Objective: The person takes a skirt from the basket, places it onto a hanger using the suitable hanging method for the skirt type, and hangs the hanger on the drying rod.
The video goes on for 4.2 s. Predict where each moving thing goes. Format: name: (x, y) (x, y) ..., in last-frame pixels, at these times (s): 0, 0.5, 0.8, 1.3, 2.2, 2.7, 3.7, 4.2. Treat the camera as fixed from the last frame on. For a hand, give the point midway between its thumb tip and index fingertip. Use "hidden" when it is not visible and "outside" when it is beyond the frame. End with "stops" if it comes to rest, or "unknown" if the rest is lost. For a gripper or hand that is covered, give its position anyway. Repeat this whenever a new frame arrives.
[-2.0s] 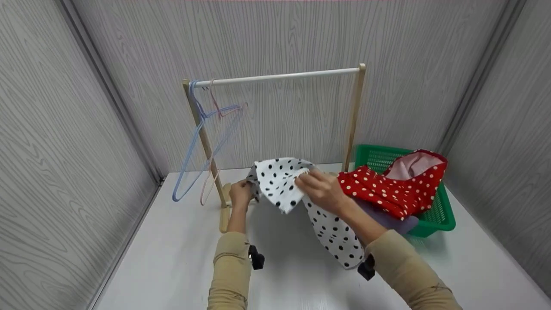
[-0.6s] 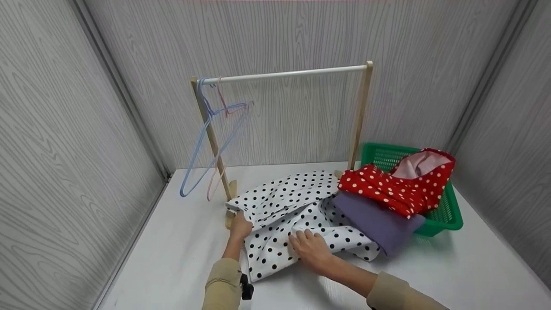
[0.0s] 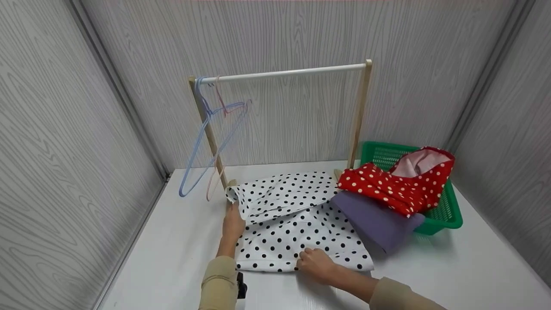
white skirt with black polka dots: (297, 220) (296, 221) (296, 219) (297, 213) stops
left hand: (235, 205) (248, 224) (258, 239) (259, 231) (263, 221) (258, 218) (224, 158) (238, 153)
right hand: (303, 259) (317, 254) (318, 247) (311, 246) (309, 239) (299, 245) (308, 240) (313, 240)

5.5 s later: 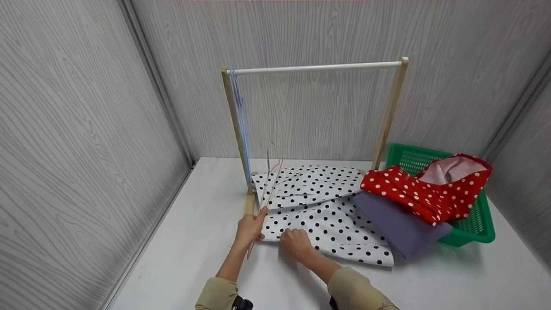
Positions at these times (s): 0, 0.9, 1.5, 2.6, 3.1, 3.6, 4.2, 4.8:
white skirt with black polka dots: (319, 210) (315, 197) (314, 183) (329, 197) (322, 204) stops
pink wire hanger: (268, 191) (254, 194) (255, 194) (260, 189) (268, 197) (267, 196) (265, 195) (262, 197)
left hand: (261, 212) (252, 213) (254, 215) (266, 209) (270, 219) unknown
right hand: (287, 235) (312, 190) (327, 175) (306, 193) (288, 212) (288, 214) stops

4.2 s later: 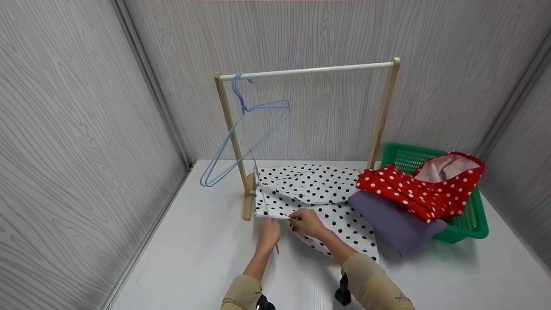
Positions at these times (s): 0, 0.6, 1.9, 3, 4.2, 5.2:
pink wire hanger: (263, 196) (260, 198) (267, 197) (271, 198) (285, 212) (294, 226)
left hand: (271, 217) (267, 215) (266, 220) (272, 224) (276, 238) (261, 197)
right hand: (285, 216) (285, 217) (284, 220) (287, 217) (292, 182) (293, 188)

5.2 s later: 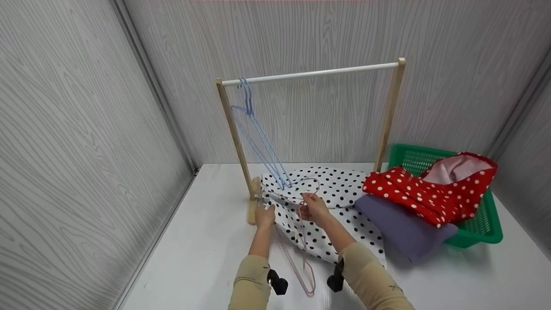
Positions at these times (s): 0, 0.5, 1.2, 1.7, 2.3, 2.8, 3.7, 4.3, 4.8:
white skirt with black polka dots: (328, 210) (327, 215) (318, 216) (312, 220) (307, 224) (308, 222) (310, 215) stops
pink wire hanger: (300, 231) (306, 220) (306, 208) (316, 204) (311, 204) (311, 206) (320, 211) (331, 207) (333, 201)
left hand: (266, 201) (278, 193) (274, 205) (259, 220) (265, 192) (273, 193) (268, 173) (256, 178) (275, 205)
right hand: (298, 192) (297, 187) (305, 179) (316, 176) (304, 179) (303, 181) (316, 183) (328, 179) (326, 175)

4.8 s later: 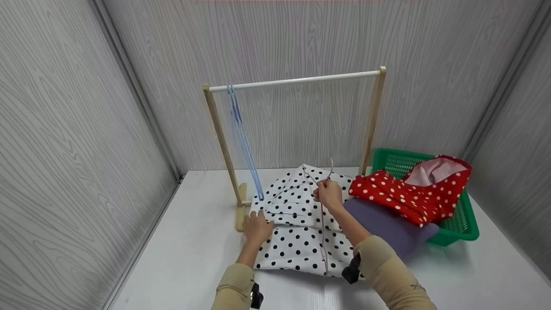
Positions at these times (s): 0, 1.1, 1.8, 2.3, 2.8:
white skirt with black polka dots: (300, 221) (297, 208) (296, 211) (304, 214) (303, 205)
pink wire hanger: (320, 205) (313, 193) (314, 195) (304, 187) (296, 178)
left hand: (264, 211) (289, 217) (310, 222) (300, 216) (293, 208)
right hand: (314, 180) (306, 170) (310, 170) (317, 176) (384, 193)

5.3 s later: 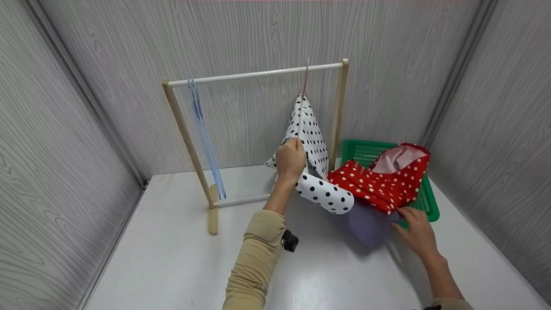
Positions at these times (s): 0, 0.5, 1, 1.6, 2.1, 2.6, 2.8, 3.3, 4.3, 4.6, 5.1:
white skirt with black polka dots: (311, 156) (289, 155) (247, 161) (238, 159) (230, 159) (233, 165) (234, 165) (230, 168) (225, 172) stops
pink wire hanger: (300, 116) (271, 119) (231, 124) (213, 125) (203, 128) (207, 132) stops
left hand: (296, 141) (271, 145) (236, 147) (218, 150) (209, 152) (205, 157) (204, 157) (243, 196) (339, 191) (368, 200) (383, 224)
right hand: (392, 213) (392, 213) (392, 213) (392, 213) (392, 213) (392, 213) (391, 212) (392, 212) (391, 211) (392, 218) (396, 237)

